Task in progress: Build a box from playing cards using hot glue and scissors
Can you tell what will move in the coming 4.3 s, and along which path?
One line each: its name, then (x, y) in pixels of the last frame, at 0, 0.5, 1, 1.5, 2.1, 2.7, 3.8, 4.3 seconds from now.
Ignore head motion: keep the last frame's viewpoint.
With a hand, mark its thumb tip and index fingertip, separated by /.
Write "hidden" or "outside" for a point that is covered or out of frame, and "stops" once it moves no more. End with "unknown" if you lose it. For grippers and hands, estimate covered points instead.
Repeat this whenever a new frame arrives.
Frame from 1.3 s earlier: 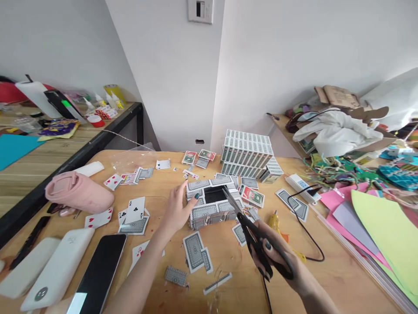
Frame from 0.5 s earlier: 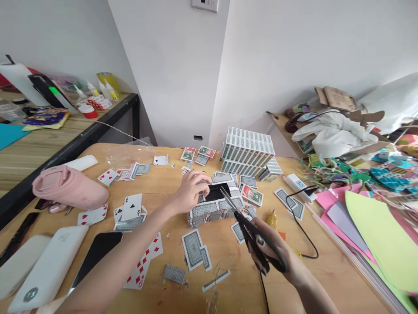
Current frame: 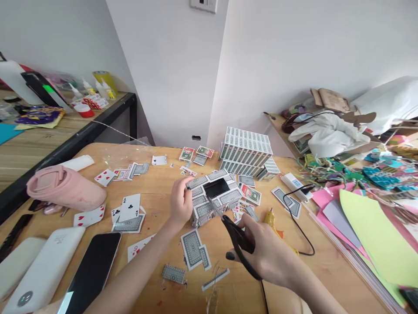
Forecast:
black-handled scissors: (236, 235) (232, 223) (238, 214) (236, 218) (229, 230) (227, 236) (226, 241) (224, 241)
right hand: (230, 250)/(243, 241) (241, 243)/(242, 224) (242, 229)/(246, 215) (250, 233)/(244, 213) (225, 230)/(234, 237) (223, 232)/(231, 243) (223, 243)/(230, 250) (222, 240)/(220, 244)

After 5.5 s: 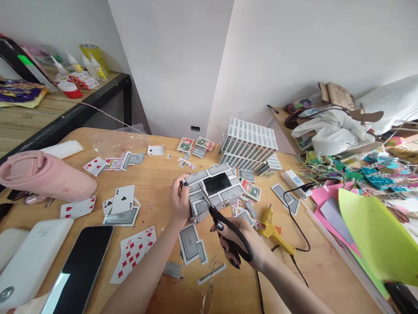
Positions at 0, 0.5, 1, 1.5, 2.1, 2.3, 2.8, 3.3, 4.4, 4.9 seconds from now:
playing-card box with dark opening: (213, 191) (213, 191) (213, 190) (212, 190) (213, 190) (215, 192) (219, 192) (208, 193) (203, 198) (202, 200)
black-handled scissors: (224, 227) (223, 227) (223, 226) (224, 225) (234, 234) (250, 242) (263, 235) (258, 234) (230, 205) (227, 203)
left hand: (185, 186)/(188, 178) (185, 186)/(188, 177) (185, 186)/(188, 178) (185, 186)/(188, 178) (186, 187)/(188, 178) (187, 184)/(191, 176) (207, 188)/(206, 170) (183, 185)/(191, 188) (192, 172)/(191, 178) (190, 174)/(193, 177)
right hand: (218, 224)/(226, 242) (214, 225)/(221, 241) (214, 228)/(225, 240) (216, 225)/(223, 236) (231, 227)/(223, 241) (251, 236)/(236, 247) (266, 235)/(249, 236) (264, 245)/(242, 232) (228, 207)/(232, 210) (225, 196)/(228, 204)

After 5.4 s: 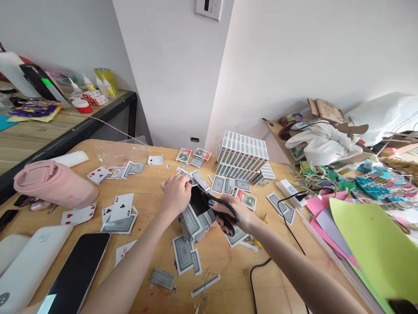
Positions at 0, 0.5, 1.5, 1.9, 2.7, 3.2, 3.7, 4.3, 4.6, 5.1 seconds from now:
black-handled scissors: (216, 207) (216, 207) (218, 206) (218, 206) (220, 206) (221, 206) (222, 207) (223, 207) (224, 211) (243, 232)
left hand: (187, 183)/(190, 187) (187, 183)/(189, 187) (187, 184)/(189, 188) (188, 183)/(189, 190) (188, 183)/(189, 189) (189, 182)/(190, 189) (188, 183)/(190, 189) (188, 182)/(189, 189) (184, 179)/(185, 186) (174, 176)/(175, 176)
right hand: (211, 203)/(218, 213) (211, 203)/(218, 211) (212, 203)/(221, 212) (212, 203)/(221, 211) (213, 202)/(222, 209) (218, 197)/(220, 209) (219, 203)/(221, 210) (216, 203)/(224, 211) (222, 207)/(225, 217) (246, 224)/(236, 242)

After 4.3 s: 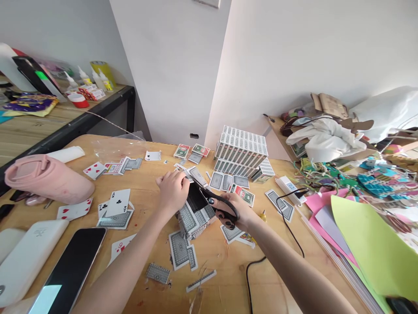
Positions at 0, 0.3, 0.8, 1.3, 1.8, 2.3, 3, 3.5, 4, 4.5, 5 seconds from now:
playing-card box with dark opening: (195, 205) (194, 207) (195, 207) (195, 209) (196, 202) (196, 203) (196, 203) (193, 178) (199, 183) (215, 183) (201, 193)
black-handled scissors: (216, 203) (218, 208) (237, 229) (242, 223) (242, 197) (245, 218) (228, 224) (227, 229) stops
left hand: (184, 178)/(185, 185) (180, 175)/(181, 181) (169, 172)/(170, 172) (188, 181)/(193, 172) (161, 190)/(166, 186) (182, 189)/(185, 173) (178, 222)/(174, 175) (177, 206)/(143, 148) (170, 212)/(146, 143) (183, 212)/(182, 158) (190, 211)/(199, 177)
right hand: (211, 199)/(220, 207) (217, 203)/(221, 213) (241, 221)/(230, 239) (238, 225)/(231, 227) (238, 199)/(235, 197) (240, 217)/(242, 212) (233, 227)/(232, 213) (232, 191)/(227, 169) (242, 172)/(234, 161) (261, 190)/(252, 157) (217, 195)/(214, 167)

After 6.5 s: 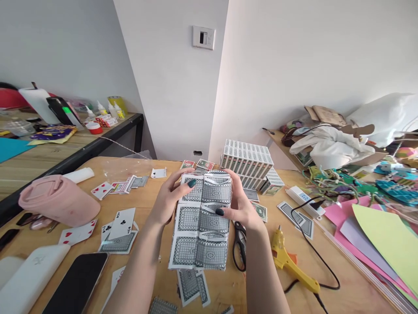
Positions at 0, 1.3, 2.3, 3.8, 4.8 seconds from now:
playing-card box with dark opening: (202, 220) (217, 210) (208, 188) (203, 193) (205, 203)
left hand: (191, 183)/(195, 171) (204, 194)/(202, 174) (176, 187)/(181, 176) (209, 209)/(213, 204) (209, 182)/(214, 173)
right hand: (221, 210)/(223, 170) (240, 186)/(230, 187) (236, 183)/(236, 176) (218, 205)/(207, 201) (232, 187)/(227, 187)

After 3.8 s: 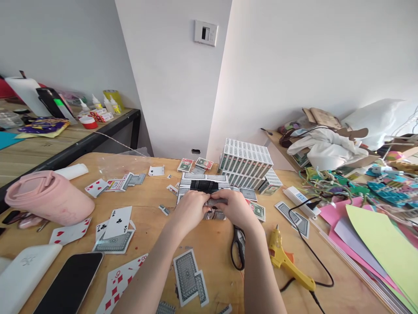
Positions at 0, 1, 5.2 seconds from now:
playing-card box with dark opening: (204, 192) (206, 203) hidden
left hand: (209, 208)/(214, 204) (210, 182)/(215, 172) unknown
right hand: (218, 205)/(208, 200) (232, 187)/(228, 187) (183, 205)/(194, 189)

